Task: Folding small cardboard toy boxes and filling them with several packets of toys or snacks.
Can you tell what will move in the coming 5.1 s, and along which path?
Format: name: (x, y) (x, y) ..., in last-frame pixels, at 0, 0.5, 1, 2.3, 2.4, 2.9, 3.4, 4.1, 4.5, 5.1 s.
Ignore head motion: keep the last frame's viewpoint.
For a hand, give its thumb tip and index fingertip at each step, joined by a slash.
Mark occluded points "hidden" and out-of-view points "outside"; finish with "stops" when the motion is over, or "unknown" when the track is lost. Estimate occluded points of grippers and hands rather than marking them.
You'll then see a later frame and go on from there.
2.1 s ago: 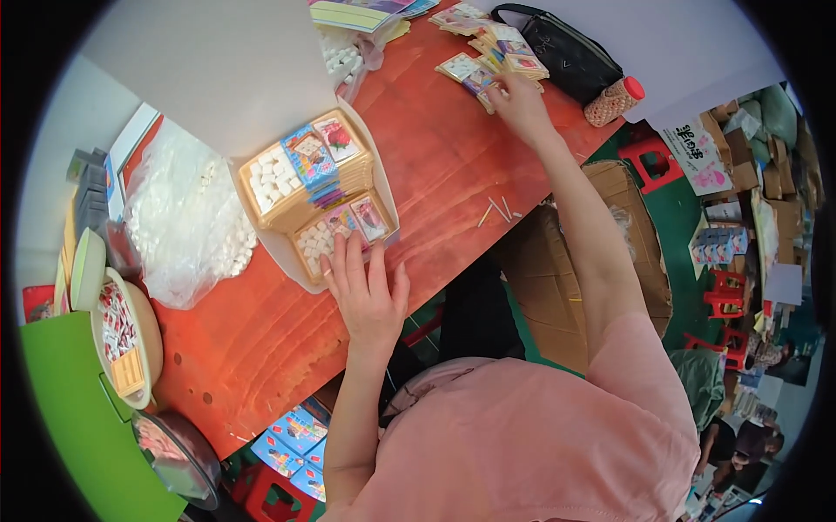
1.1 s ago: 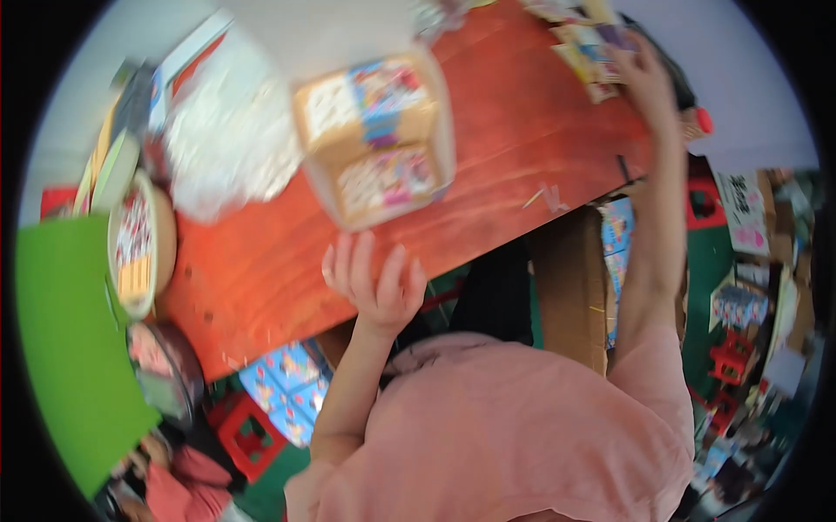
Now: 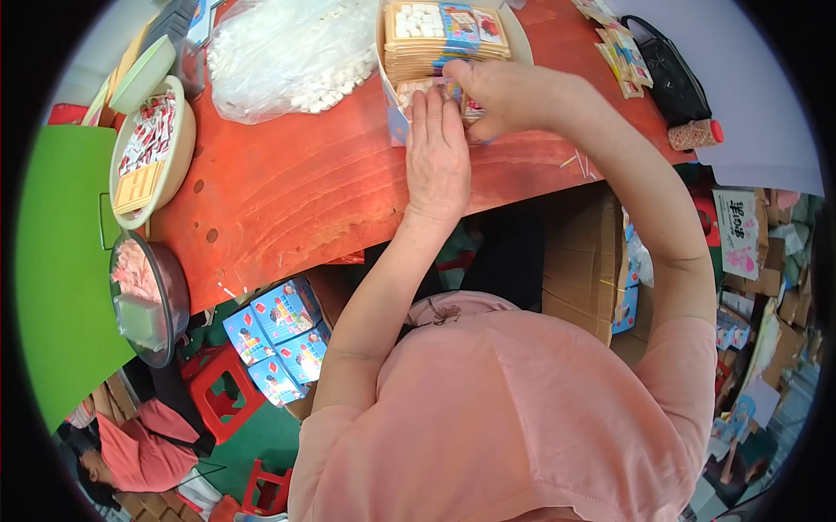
blue cardboard display box: (447, 76) (451, 80) (454, 73) (457, 57) (457, 57) (449, 78) (443, 73) (440, 71) (455, 60) (454, 55)
stack of blue-label candy packets: (630, 56) (630, 56) (630, 56) (602, 54) (549, 62) (443, 93) (434, 91) (436, 94) stops
left hand: (457, 130)/(450, 96) (450, 125)/(451, 85) (455, 141)/(461, 107) (467, 170)/(481, 148) (455, 163)/(452, 145) (406, 142)/(387, 116) (452, 126)/(452, 93) (456, 130)/(463, 97) (458, 122)/(457, 79) (442, 68)/(449, 27)
right hand: (475, 113)/(456, 91) (519, 133)/(516, 124) (515, 133)/(510, 123) (651, 93)/(628, 35) (613, 90)/(566, 38) (476, 114)/(439, 83) (468, 117)/(453, 76) (517, 138)/(514, 133) (502, 130)/(497, 109) (612, 60)/(629, 62)

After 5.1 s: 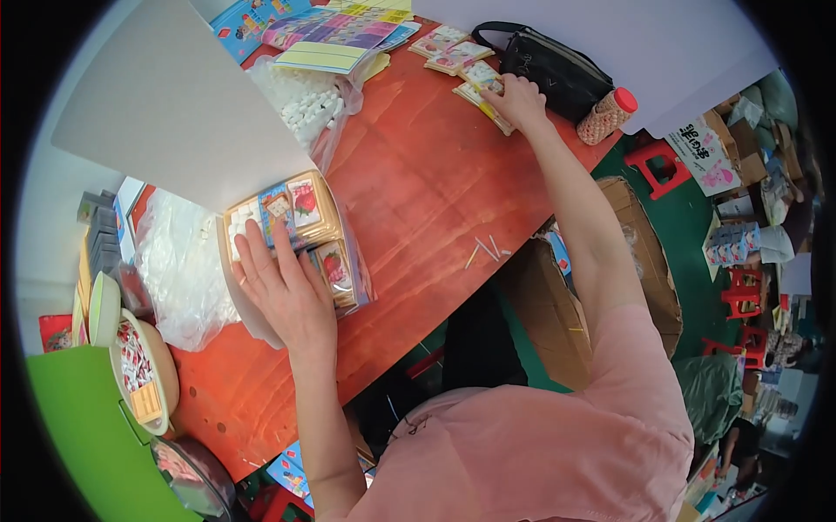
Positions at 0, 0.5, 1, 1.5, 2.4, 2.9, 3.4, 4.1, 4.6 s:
blue cardboard display box: (298, 245) (292, 248) (286, 274) (296, 272) (288, 261) stops
stack of yellow-label candy packets: (486, 94) (486, 101) (347, 233) (287, 285) (293, 285) (294, 284) (278, 293) (299, 278) (299, 278)
left hand: (299, 255)/(278, 220) (294, 259)/(276, 228) (281, 325)/(248, 320) (282, 320)/(259, 313) (317, 302)/(305, 280) (331, 301)/(313, 268) (355, 304)/(331, 279) (347, 335)/(319, 312) (354, 353)/(321, 329)
right hand: (482, 91)/(502, 78) (486, 124)/(503, 95) (414, 220)/(351, 159) (324, 281)/(300, 242) (363, 300)/(362, 295) (366, 297)/(359, 289) (288, 267)/(261, 254) (437, 52)/(453, 58) (413, 42)/(448, 31)

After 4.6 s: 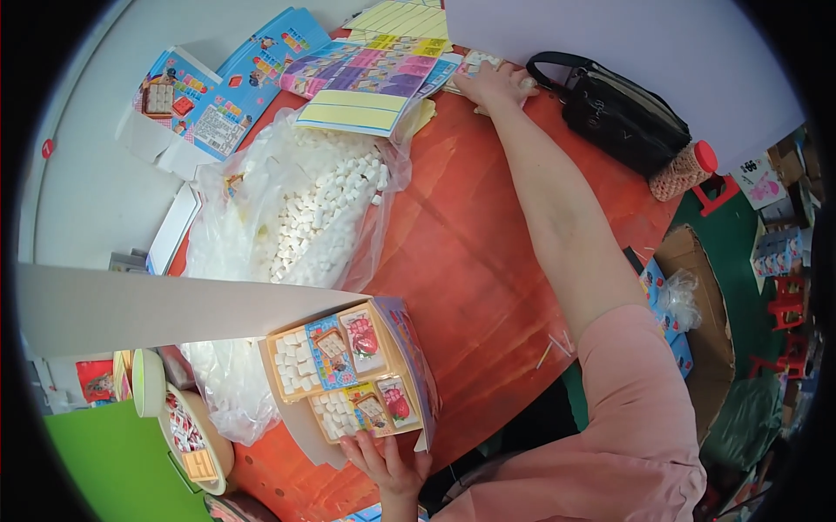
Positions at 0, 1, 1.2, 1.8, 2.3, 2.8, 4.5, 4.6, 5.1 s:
blue cardboard display box: (350, 378) (350, 379) (350, 379) (350, 379) (357, 380) (355, 395) (352, 391) (369, 389) (390, 400)
pink-label candy packets: (517, 86) (522, 161) (522, 161) (535, 232) (361, 420) (358, 411) hidden hidden hidden
pink-label candy packets: (475, 72) (501, 238) (519, 162) (537, 225) (353, 413) (350, 403) (356, 403) (374, 403) (406, 422)
left hand: (417, 447)/(384, 433) (495, 459)/(494, 447) (473, 472)/(470, 462) (343, 479)/(304, 483) (317, 428)/(304, 415) (323, 456)/(297, 457) (284, 431)/(269, 376) (297, 431)/(299, 365) (347, 452)/(318, 391)
right hand: (454, 79)/(490, 61) (491, 267)/(505, 212) (503, 185)/(528, 139) (543, 256)/(535, 212) (403, 410)/(351, 393) (392, 402)/(341, 398) (426, 332)/(392, 275) (439, 329)/(382, 284) (447, 345)/(401, 298)

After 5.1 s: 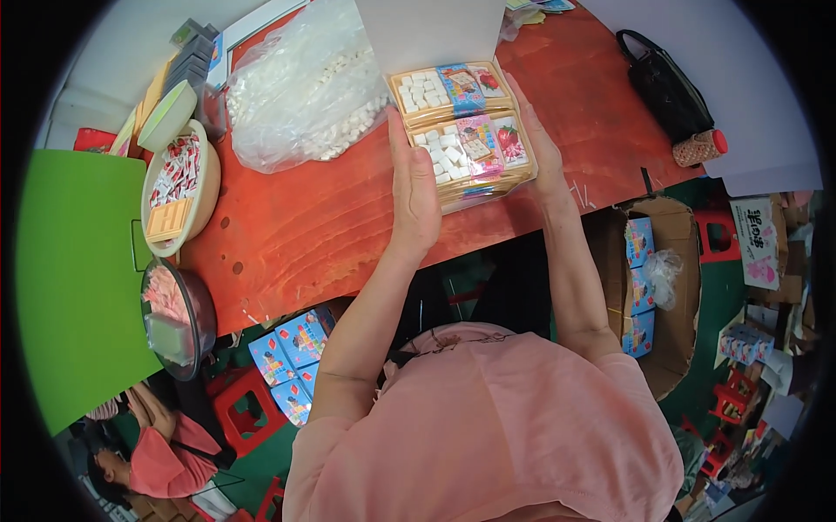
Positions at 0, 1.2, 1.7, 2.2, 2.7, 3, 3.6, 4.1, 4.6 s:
left hand: (414, 141)/(395, 110) (379, 91)/(382, 68) (361, 97)/(384, 78) (361, 129)/(386, 94) (401, 119)/(398, 95) (423, 123)/(406, 94) (428, 133)/(424, 97) (489, 144)/(486, 108) (494, 150)/(487, 110)
right hand: (531, 102)/(499, 78) (549, 74)/(505, 55) (545, 77)/(504, 64) (465, 102)/(477, 61) (417, 131)/(423, 89) (425, 132)/(423, 88) (539, 87)/(534, 60) (523, 90)/(497, 77) (492, 89)/(491, 78)

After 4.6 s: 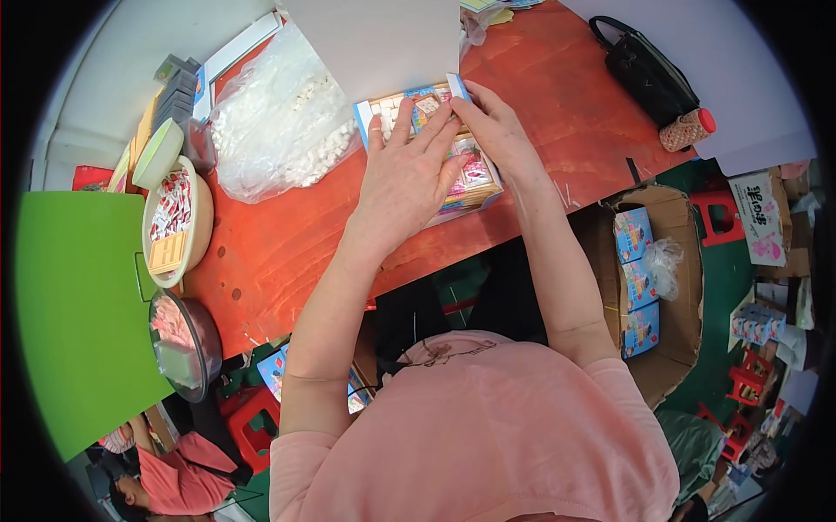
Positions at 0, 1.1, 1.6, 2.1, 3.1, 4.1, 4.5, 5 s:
blue cardboard display box: (428, 150) (429, 150) (432, 151) (422, 162) (428, 159) (443, 167) (423, 178) (425, 163)
left hand: (461, 159)/(452, 120) (485, 177)/(442, 115) (485, 175)/(448, 118) (387, 127)/(391, 99) (337, 92)/(323, 74) (339, 114)/(364, 86) (334, 136)/(315, 88) (394, 168)/(404, 143)
right hand: (456, 97)/(457, 85) (459, 103)/(451, 76) (451, 81)/(455, 70) (459, 102)/(464, 71) (457, 54)/(484, 21) (518, 105)/(499, 82) (511, 119)/(496, 81) (476, 134)/(459, 115)

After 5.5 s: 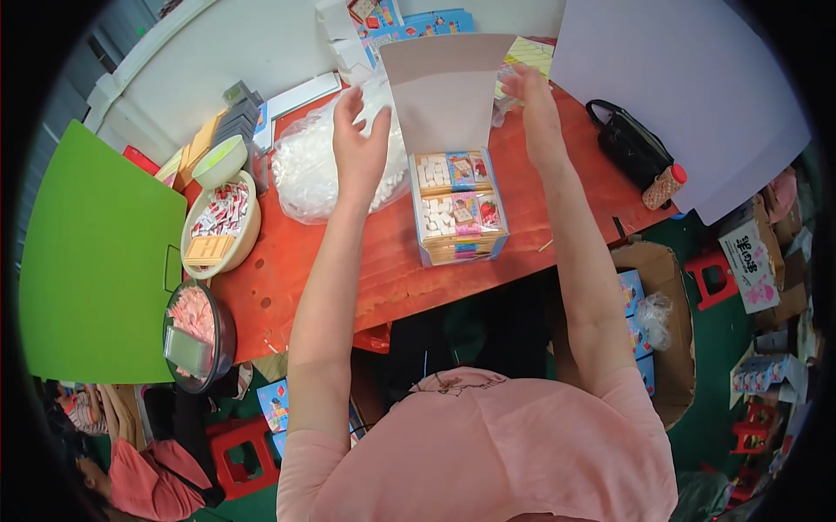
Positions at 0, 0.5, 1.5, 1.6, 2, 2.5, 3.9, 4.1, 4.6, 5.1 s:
left hand: (384, 112)/(364, 93) (398, 118)/(401, 104) (443, 161)/(441, 140) (441, 159)/(441, 142) (436, 140)/(440, 134) (424, 127)/(420, 108) (404, 181)/(409, 175) (412, 214)/(415, 204) (415, 224)/(417, 205) (419, 226)/(423, 214)
right hand: (521, 73)/(504, 74) (506, 133)/(490, 107) (502, 161)/(499, 133) (498, 159)/(497, 136) (466, 138)/(467, 130) (491, 129)/(498, 100) (489, 146)/(475, 142) (505, 174)/(493, 172) (497, 209)/(486, 193) (494, 211)/(482, 193)

